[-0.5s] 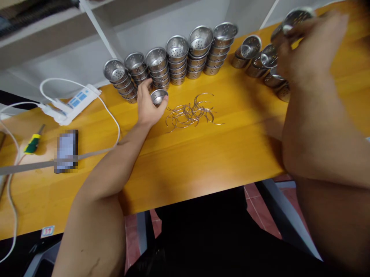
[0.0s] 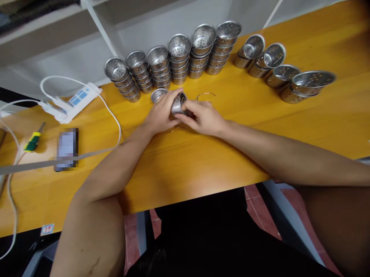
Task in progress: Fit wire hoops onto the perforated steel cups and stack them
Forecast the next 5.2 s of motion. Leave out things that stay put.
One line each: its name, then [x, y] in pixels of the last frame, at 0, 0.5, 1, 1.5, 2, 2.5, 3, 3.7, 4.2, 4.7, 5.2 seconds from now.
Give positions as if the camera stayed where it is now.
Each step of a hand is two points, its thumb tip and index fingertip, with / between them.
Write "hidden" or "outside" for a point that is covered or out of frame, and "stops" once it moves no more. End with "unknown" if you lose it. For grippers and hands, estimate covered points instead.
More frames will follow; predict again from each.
perforated steel cup: [179, 105] [179, 108] [166, 91] [157, 88] [159, 92] [159, 93] [159, 92] [159, 92] [159, 92] [159, 92] hidden
perforated steel cup: [272, 57] [272, 57] [272, 57] [272, 57] [272, 57] [272, 55] [269, 56] [181, 92] [183, 101] [181, 102] [157, 85]
curved wire hoop: hidden [186, 108] [206, 85] [191, 112] hidden hidden hidden hidden hidden hidden hidden
curved wire hoop: hidden hidden hidden hidden hidden hidden hidden hidden [184, 103] [200, 87] [191, 109]
left hand: [186, 122]/[183, 90] [193, 122]/[185, 95] [179, 103]/[163, 79] [166, 96]/[150, 82] [168, 100]/[153, 87] [170, 104]/[149, 83] [157, 94]/[146, 80] [183, 119]/[176, 82] [186, 117]/[184, 91] [186, 119]/[181, 87] [164, 96]/[149, 78]
right hand: [175, 119]/[181, 118] [183, 117]/[197, 116] [201, 87]/[210, 98] [189, 115]/[196, 114] [206, 87]/[213, 89] [261, 62]/[276, 44] [252, 65]/[261, 64] [185, 110]/[177, 106] [181, 114]/[186, 114] [198, 89]/[199, 103] [187, 112]/[198, 112]

